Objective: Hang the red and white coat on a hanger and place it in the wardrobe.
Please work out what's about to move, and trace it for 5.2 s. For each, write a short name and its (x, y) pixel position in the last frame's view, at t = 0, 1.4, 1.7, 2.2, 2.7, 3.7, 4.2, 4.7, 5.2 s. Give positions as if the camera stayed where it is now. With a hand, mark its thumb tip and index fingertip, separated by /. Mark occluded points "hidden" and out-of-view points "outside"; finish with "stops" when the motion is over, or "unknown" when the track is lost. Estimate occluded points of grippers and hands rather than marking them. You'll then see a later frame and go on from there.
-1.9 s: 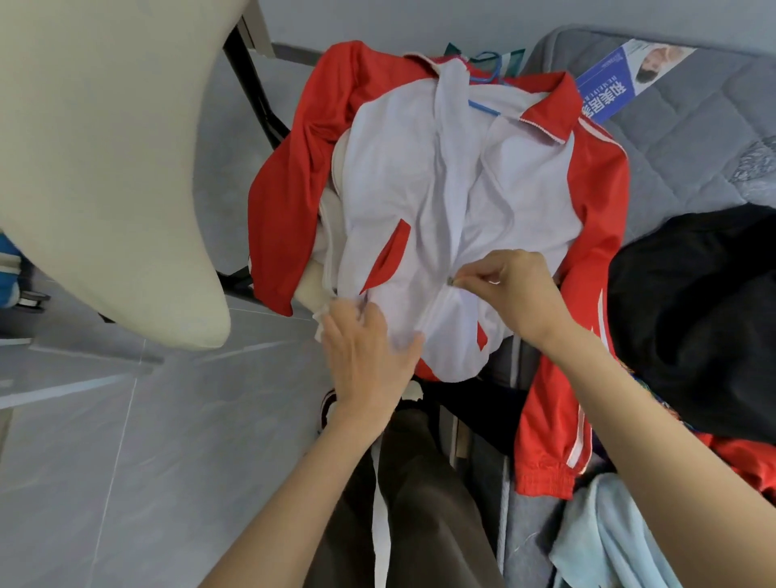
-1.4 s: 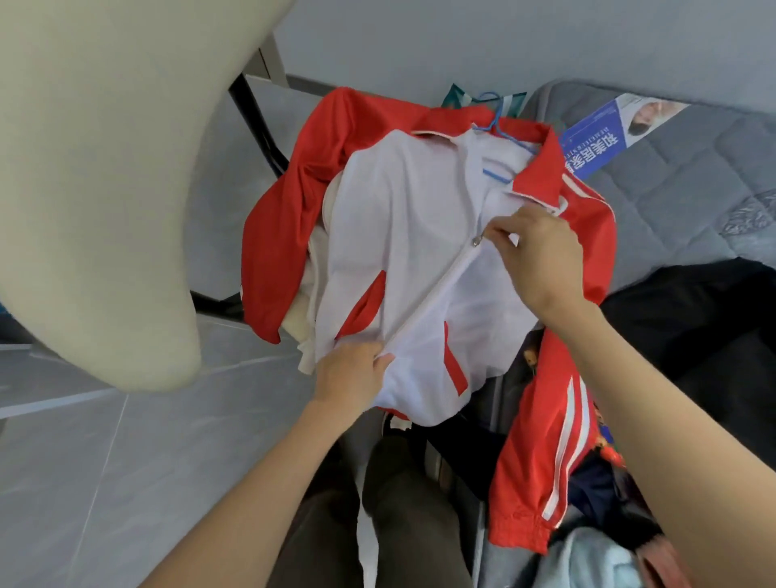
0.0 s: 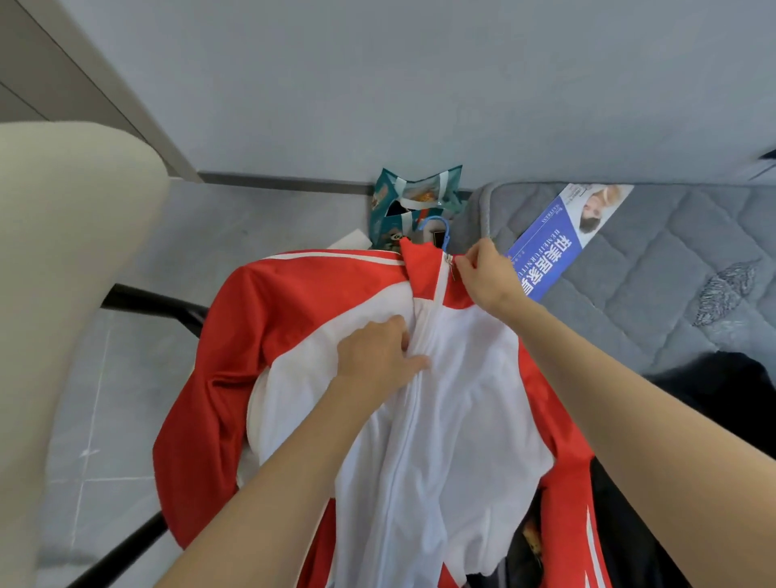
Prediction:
red and white jacket: (406, 418) outside outside hidden hidden hidden hidden hidden hidden
blue hanger: (441, 233) outside hidden hidden hidden hidden hidden hidden hidden

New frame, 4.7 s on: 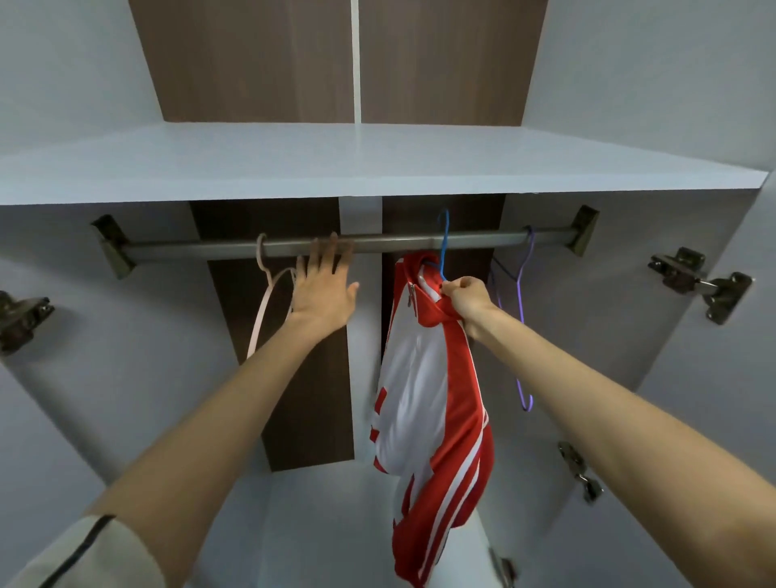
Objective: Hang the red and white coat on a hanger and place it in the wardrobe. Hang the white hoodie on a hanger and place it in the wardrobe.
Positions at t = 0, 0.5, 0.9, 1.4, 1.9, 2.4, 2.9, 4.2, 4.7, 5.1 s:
blue hanger: (443, 269) (431, 282) (429, 282) (429, 282) (429, 282) (429, 282) hidden hidden hidden hidden
left hand: (356, 280)/(348, 236) (351, 279)/(343, 235) (379, 287)/(371, 250) (480, 468)/(453, 412) outside unknown
right hand: (445, 284)/(443, 291) (437, 298)/(444, 296) (468, 301)/(465, 297) (602, 468)/(583, 458) outside unknown

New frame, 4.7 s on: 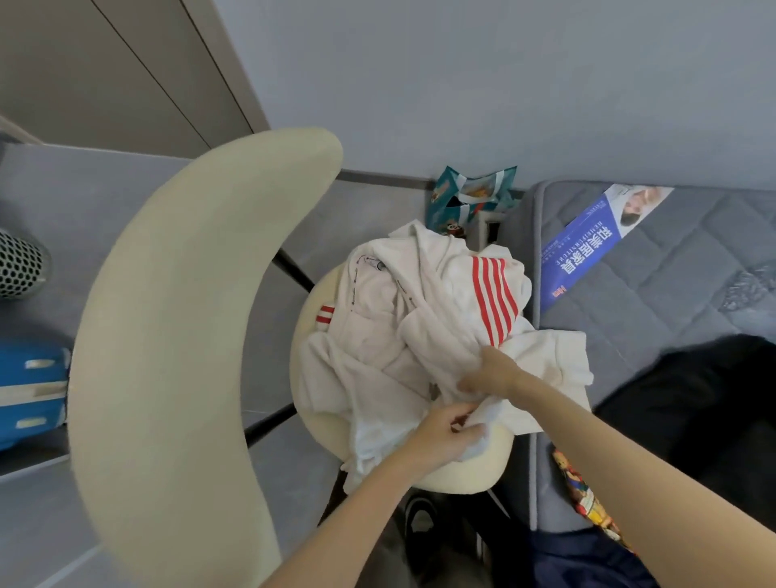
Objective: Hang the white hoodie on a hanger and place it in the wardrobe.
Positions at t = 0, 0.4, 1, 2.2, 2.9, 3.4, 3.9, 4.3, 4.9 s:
white hoodie with red stripes: (424, 333) (453, 339) (482, 368) (536, 555) hidden outside (518, 535) (465, 396) (446, 393)
left hand: (485, 425)/(492, 419) (423, 353)/(426, 311) (421, 373)/(420, 338) outside unknown
right hand: (456, 380)/(470, 353) (560, 399)/(535, 376) (669, 496)/(678, 502) outside unknown

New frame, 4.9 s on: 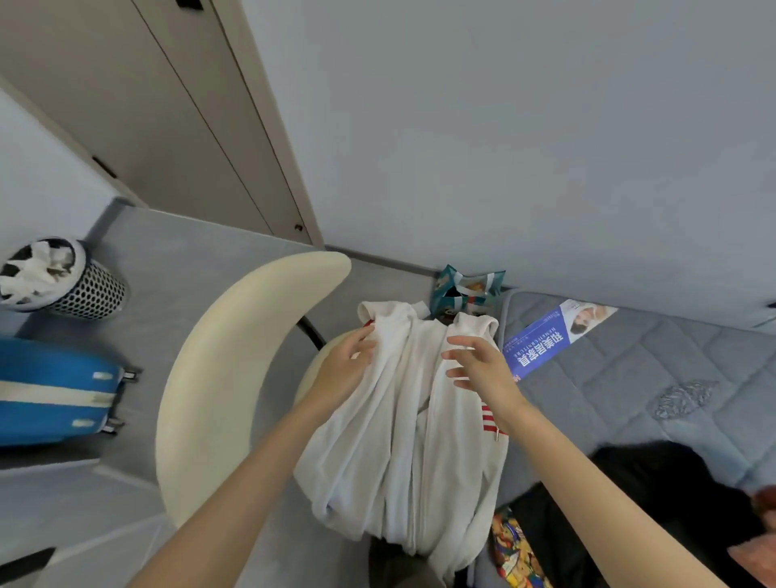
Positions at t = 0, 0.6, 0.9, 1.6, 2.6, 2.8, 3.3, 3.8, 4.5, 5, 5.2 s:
left hand: (370, 346)/(374, 324) outside unknown
right hand: (458, 350)/(447, 341) outside unknown

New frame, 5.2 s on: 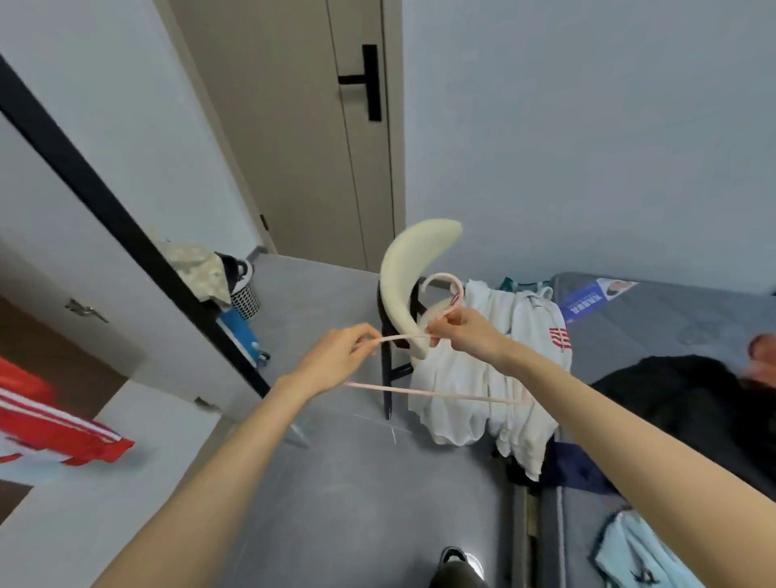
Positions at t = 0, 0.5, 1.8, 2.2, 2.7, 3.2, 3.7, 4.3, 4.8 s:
white hoodie with red stripes: (497, 370) (497, 370) (502, 356) (503, 328) (493, 355) (493, 366) (499, 356) (494, 353) (489, 363)
pink hanger: (436, 358) (552, 318) (529, 313) (508, 307) (496, 309) (500, 315) (496, 304) (493, 290) (493, 290)
left hand: (376, 340)/(383, 345) (468, 286)/(465, 279) (471, 305)/(464, 301) (479, 280)/(484, 272) (480, 326)/(474, 301) (494, 329)/(494, 328) (491, 314)/(489, 318) (487, 321)/(493, 305) (458, 347)/(451, 339)
right hand: (431, 327)/(433, 347) (566, 298)/(558, 312) (544, 303)/(535, 308) (516, 292)/(510, 300) (514, 301)/(512, 298) (514, 306)/(518, 312) (577, 305)/(573, 302) (516, 314)/(512, 312) (499, 374)/(505, 367)

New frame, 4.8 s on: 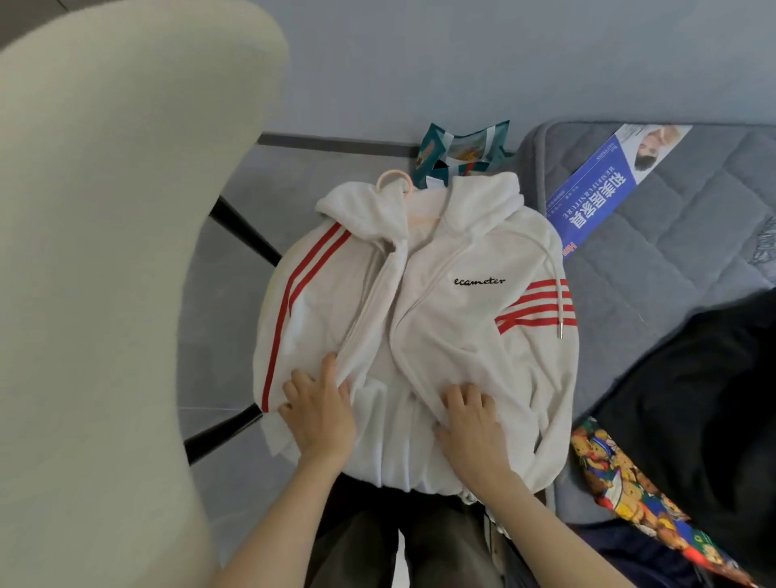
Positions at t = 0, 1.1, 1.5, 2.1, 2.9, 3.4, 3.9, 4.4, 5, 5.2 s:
white hoodie with red stripes: (412, 339) (419, 363) (417, 379) (425, 376) (445, 363) (445, 389) (437, 382) (437, 383) (435, 377) (434, 377)
left hand: (343, 375)/(327, 352) (338, 396)/(324, 350) (328, 410)/(338, 389) (432, 424)/(441, 429) (508, 427)/(504, 428) (516, 467)/(507, 465) (499, 458)/(486, 457) (501, 460)/(485, 455) (477, 473)/(470, 465) (480, 471)/(471, 463)
right hand: (435, 418)/(446, 394) (421, 435)/(407, 388) (517, 432)/(502, 423) (554, 448)/(551, 419) (546, 451)/(544, 461) (509, 481)/(510, 501) (511, 482)/(512, 498) (513, 477)/(512, 491) (495, 486)/(498, 500) (495, 484)/(494, 498)

